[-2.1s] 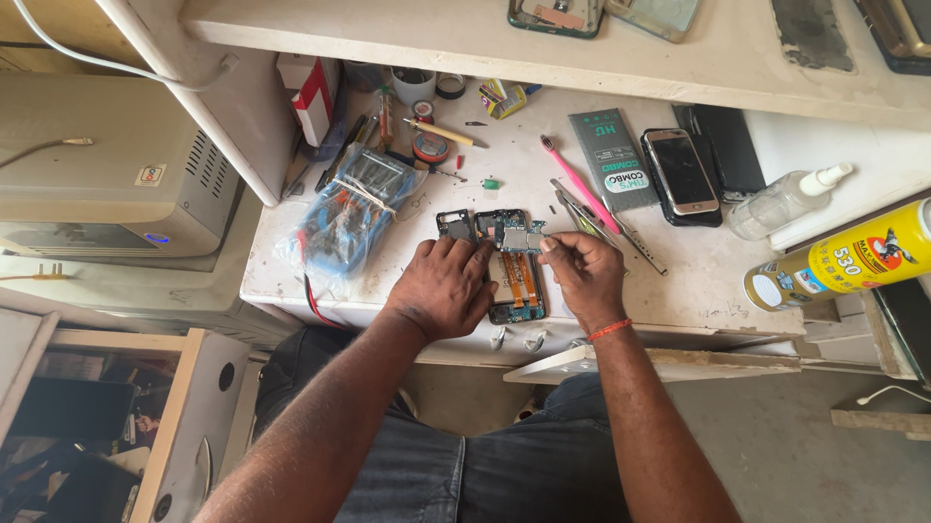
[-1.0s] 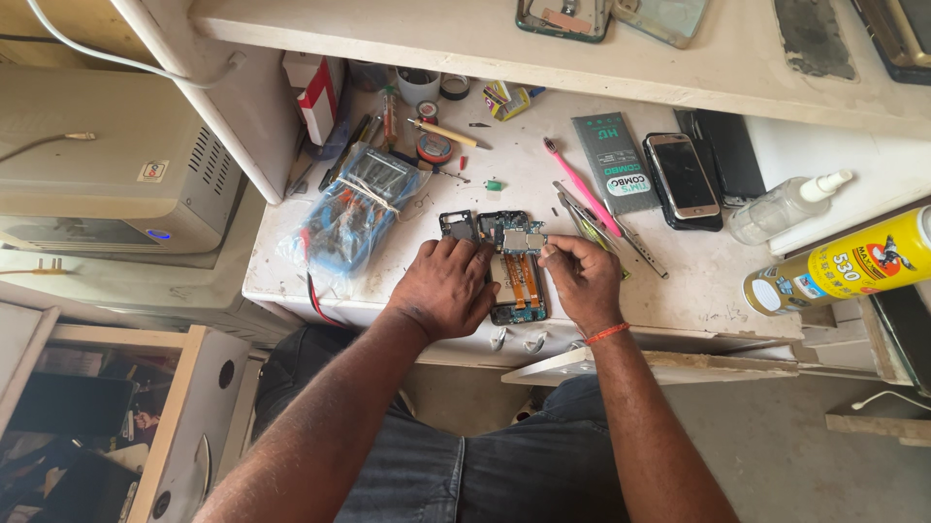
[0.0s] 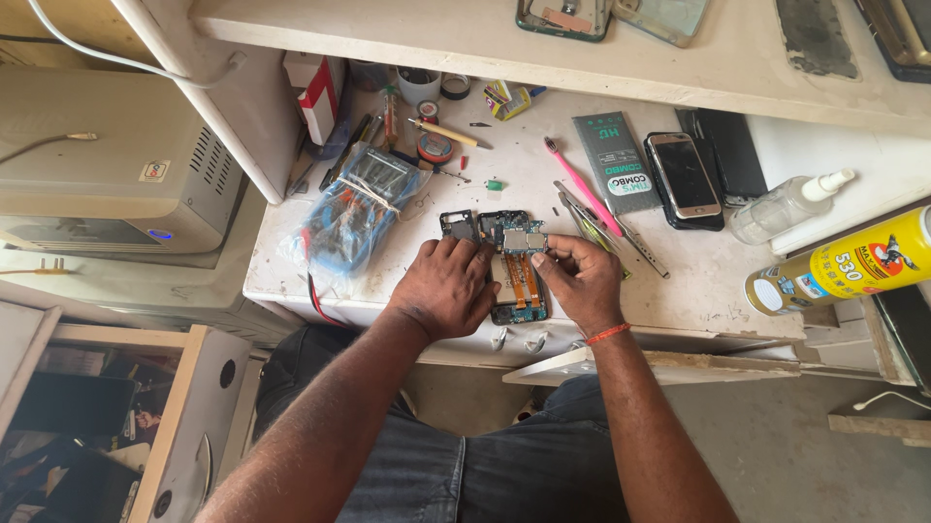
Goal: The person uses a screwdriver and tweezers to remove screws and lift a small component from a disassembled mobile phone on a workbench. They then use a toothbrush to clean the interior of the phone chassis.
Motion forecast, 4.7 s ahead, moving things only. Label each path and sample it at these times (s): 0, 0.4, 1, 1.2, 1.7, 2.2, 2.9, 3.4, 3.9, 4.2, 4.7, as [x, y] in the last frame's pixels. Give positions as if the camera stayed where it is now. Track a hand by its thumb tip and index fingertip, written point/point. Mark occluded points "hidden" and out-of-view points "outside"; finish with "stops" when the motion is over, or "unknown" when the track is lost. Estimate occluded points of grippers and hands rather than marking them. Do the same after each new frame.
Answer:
small phone circuit board with silver shields: [522, 240] [522, 240] [522, 241] [522, 240] [523, 241] [524, 241] [549, 221] [538, 215] [533, 215] [531, 217] [524, 220]
left hand: [493, 289]/[486, 245] [493, 289]/[486, 247] [493, 289]/[487, 249] [493, 289]/[487, 249] [494, 289]/[487, 249] [494, 289]/[487, 248] [494, 290]/[489, 251] [496, 290]/[491, 251] [501, 290]/[501, 253] [504, 289]/[506, 253] [505, 290]/[509, 252]
right hand: [538, 257]/[541, 244] [536, 257]/[542, 243] [537, 257]/[541, 243] [538, 256]/[543, 243] [544, 252]/[546, 244] [548, 250]/[548, 245] [570, 236]/[571, 236] [554, 230]/[559, 223] [553, 227]/[553, 218] [552, 230]/[550, 219] [546, 229]/[545, 221]

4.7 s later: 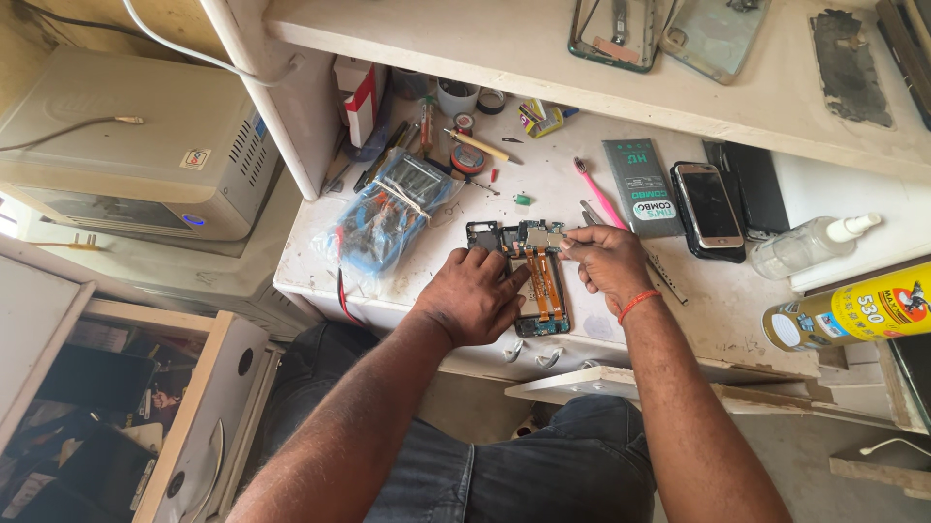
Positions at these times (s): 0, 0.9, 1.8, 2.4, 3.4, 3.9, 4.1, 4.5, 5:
small phone circuit board with silver shields: [543, 235] [537, 235] [529, 241] stops
left hand: [520, 303]/[527, 266] [518, 305]/[514, 271] [516, 306]/[515, 271] [516, 305]/[514, 271] [517, 306]/[508, 287] [519, 307]/[519, 272] [518, 306]/[517, 273] [512, 308]/[505, 286] [516, 306]/[511, 276]
right hand: [564, 247]/[563, 238] [560, 243]/[559, 238] [549, 244]/[554, 241] [553, 242]/[555, 239] [534, 252]/[521, 244] [539, 269]/[519, 251] [540, 271]/[519, 251] [533, 264]/[512, 254] [558, 269]/[542, 252]

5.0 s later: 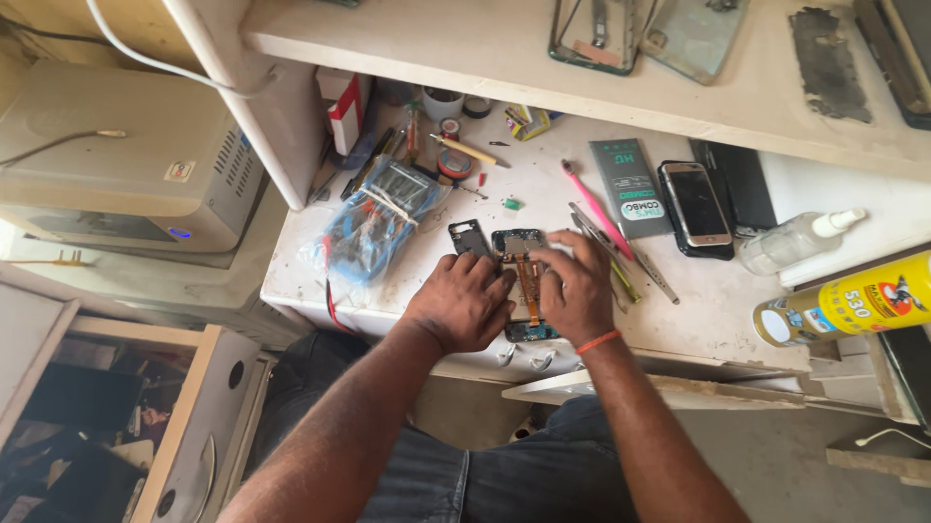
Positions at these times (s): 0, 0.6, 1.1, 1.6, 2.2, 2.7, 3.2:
right hand: [550, 271]/[534, 255] [545, 279]/[531, 260] [573, 265]/[556, 244] [561, 270]/[542, 252] [617, 248]/[603, 234] [585, 266]/[581, 262] [584, 267]/[581, 270]

